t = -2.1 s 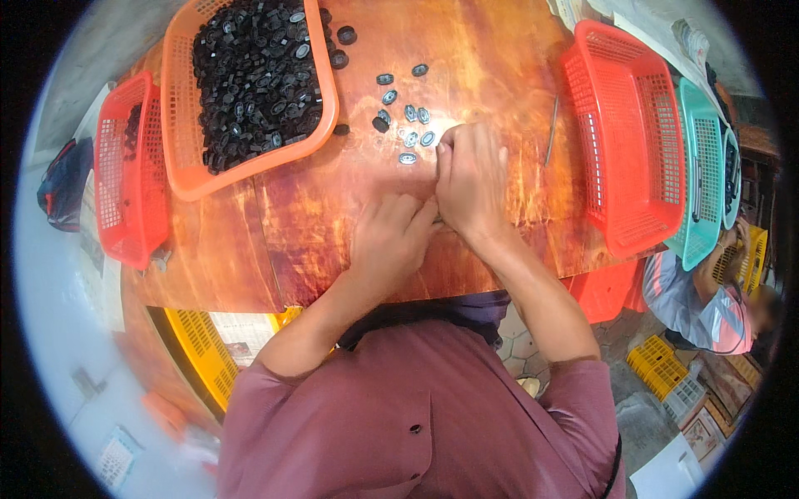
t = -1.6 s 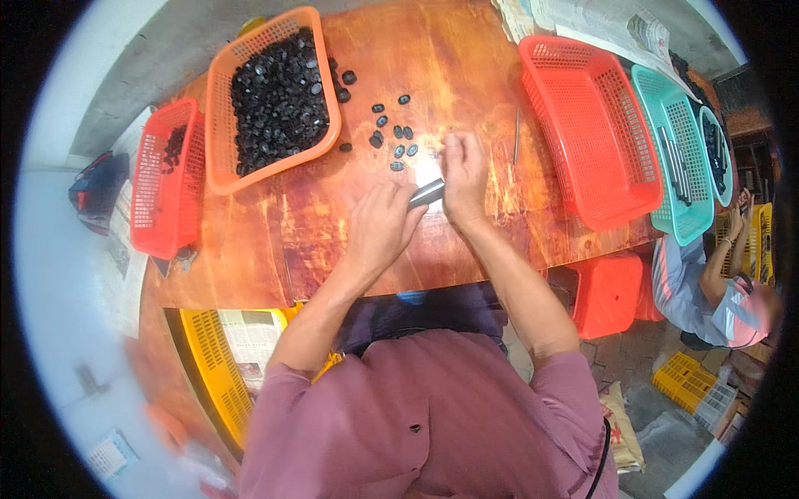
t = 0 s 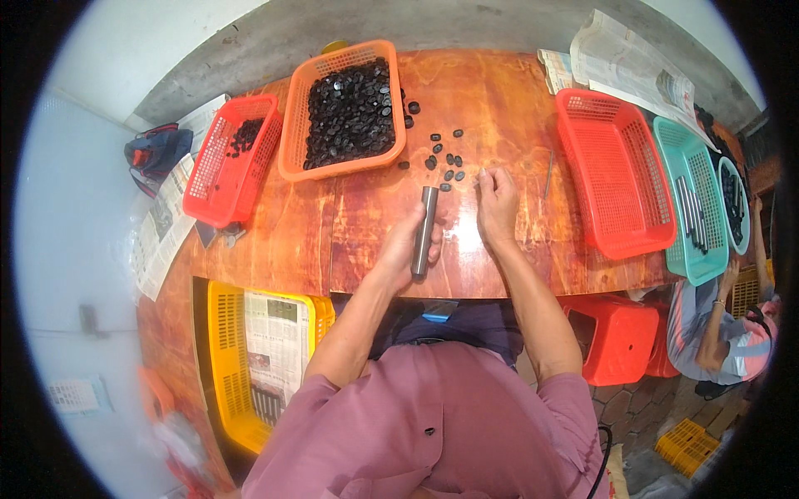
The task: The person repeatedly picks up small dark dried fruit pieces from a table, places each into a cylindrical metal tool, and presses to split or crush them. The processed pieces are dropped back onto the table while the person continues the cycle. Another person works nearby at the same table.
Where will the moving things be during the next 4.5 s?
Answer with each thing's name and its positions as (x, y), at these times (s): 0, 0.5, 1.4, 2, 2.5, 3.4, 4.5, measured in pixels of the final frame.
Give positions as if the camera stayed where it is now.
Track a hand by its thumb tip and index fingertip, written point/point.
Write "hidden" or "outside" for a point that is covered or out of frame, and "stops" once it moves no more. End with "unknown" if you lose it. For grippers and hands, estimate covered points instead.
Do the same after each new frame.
left hand: (417, 201)/(441, 214) (429, 208)/(440, 215) (435, 227)/(420, 199) (439, 223)/(425, 201) (437, 220)/(446, 222) (428, 217)/(452, 219) (426, 213)/(450, 228)
right hand: (483, 171)/(483, 181) (483, 170)/(483, 183) (438, 216)/(444, 210) (447, 211)/(453, 207) (469, 216)/(470, 216) (465, 220)/(467, 223) (463, 221)/(464, 223)

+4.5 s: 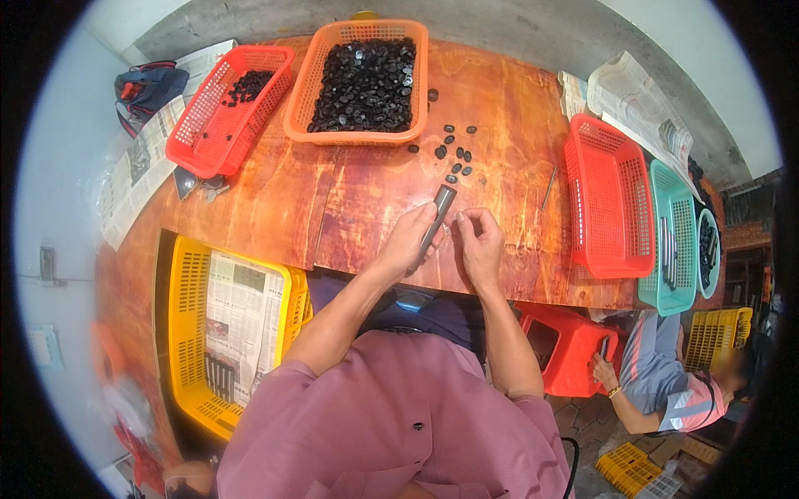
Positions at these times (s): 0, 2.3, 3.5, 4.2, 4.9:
dark metal tube: (431, 228) (420, 212) (443, 229) (438, 246) (440, 246)
left hand: (430, 201)/(449, 220) (430, 188)/(435, 203) (453, 236)/(449, 208) (438, 214)/(456, 232) (454, 251)/(455, 230)

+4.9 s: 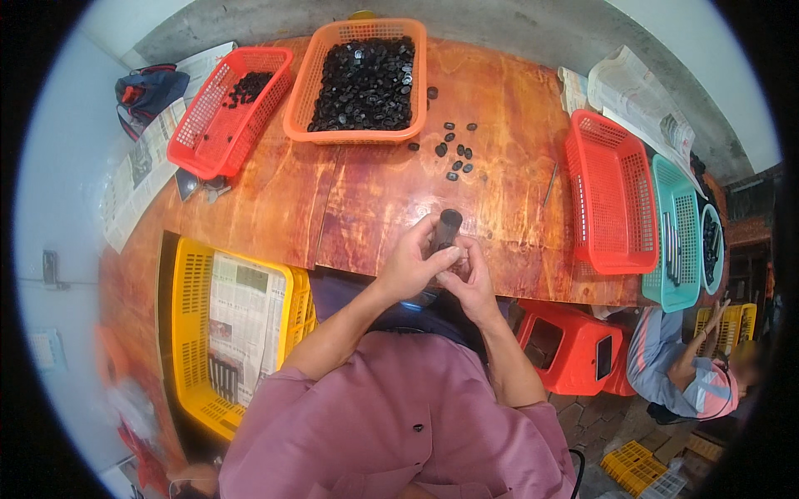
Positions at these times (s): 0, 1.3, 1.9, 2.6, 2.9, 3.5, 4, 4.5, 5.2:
left hand: (455, 248)/(457, 227) (460, 273)/(464, 249) (452, 255)/(443, 229) (441, 237)/(435, 233) (435, 237)/(425, 238) (444, 249)/(448, 237) (445, 246)/(434, 244) (446, 251)/(432, 251) (450, 272)/(451, 250)
right hand: (438, 271)/(447, 238) (434, 280)/(434, 261) (443, 266)/(455, 257) (443, 254)/(460, 251) (440, 258)/(456, 253) (427, 272)/(431, 250) (445, 260)/(459, 257) (437, 261)/(447, 257) (435, 271)/(438, 241)

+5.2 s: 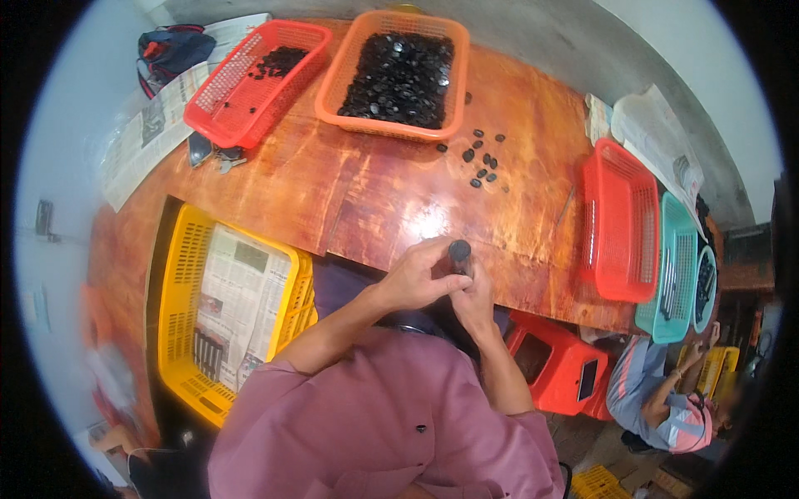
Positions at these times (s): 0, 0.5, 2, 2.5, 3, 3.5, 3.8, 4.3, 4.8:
dark metal tube: (461, 261) (463, 253) (233, 361) hidden hidden hidden hidden hidden hidden
metal tube with side hole: hidden hidden hidden hidden hidden hidden (597, 231) (577, 246) (458, 248)
left hand: (466, 279)/(469, 258) (467, 254)/(460, 248) (224, 359)/(230, 359) (235, 365)/(228, 372) (230, 338)/(227, 346) (186, 315)/(186, 317) (176, 275)/(175, 271) (454, 257)/(462, 240) (462, 234)/(472, 231)
right hand: (447, 276)/(454, 247) (440, 272)/(448, 252) (486, 254)/(493, 246) (454, 293)/(458, 288) (490, 287)/(497, 285) (597, 235)/(604, 231) (596, 241)/(601, 236) (583, 261)/(573, 234) (474, 272)/(475, 257)

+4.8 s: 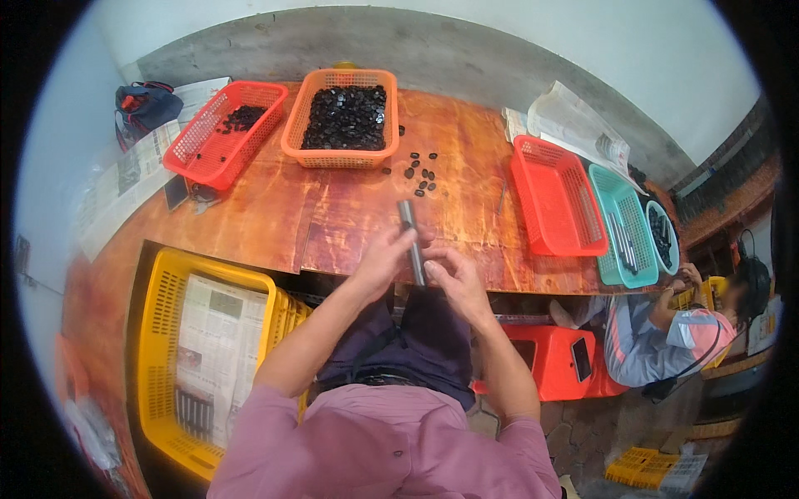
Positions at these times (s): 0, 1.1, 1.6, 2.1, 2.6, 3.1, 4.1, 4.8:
metal tube with side hole: (412, 243) (417, 174) (417, 176) (424, 181) (428, 190) (421, 191) (402, 174) (427, 219)
left hand: (412, 228)/(421, 228) (414, 164)/(426, 160) (416, 165)/(426, 161) (422, 172)/(432, 168) (431, 181)/(440, 173) (423, 168)/(437, 181) (402, 155)/(417, 163) (421, 229)/(430, 208)
right hand: (432, 260)/(429, 249) (440, 194)/(444, 185) (450, 195)/(454, 182) (451, 187)/(455, 174) (440, 185)/(444, 170) (444, 181)/(449, 166) (428, 190)/(425, 197) (439, 205)/(439, 210)

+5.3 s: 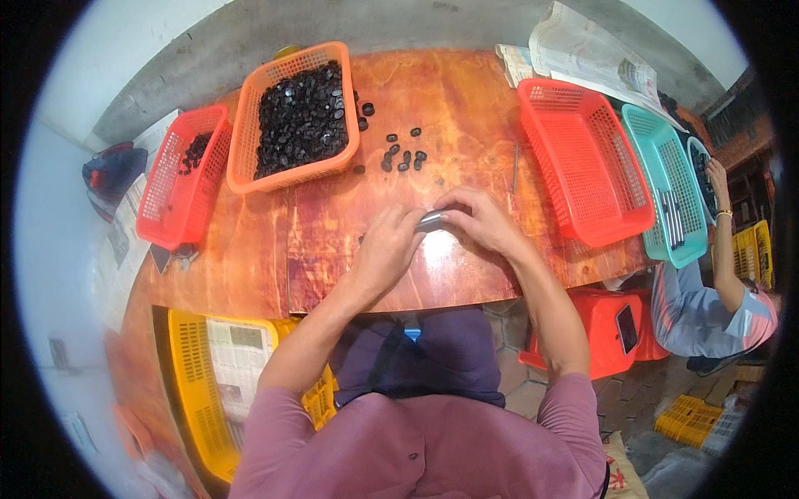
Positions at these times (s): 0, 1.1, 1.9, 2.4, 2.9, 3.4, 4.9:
metal tube with side hole: (424, 222) (422, 232) (422, 242) (387, 216) (383, 218) (392, 212) (369, 214)
small black oval piece: hidden hidden hidden (389, 198) (383, 198) (392, 194) (364, 195)
left hand: (423, 234)/(424, 212) (420, 242)/(421, 226) (421, 255)/(417, 232) (378, 199)/(397, 204) (374, 206)/(392, 202) (386, 207)/(398, 196) (362, 206)/(374, 200)
right hand: (445, 216)/(440, 209) (418, 184)/(426, 186) (422, 192)/(427, 193) (432, 174)/(431, 186) (419, 225)/(424, 220) (432, 217)/(429, 209) (431, 215)/(435, 208)

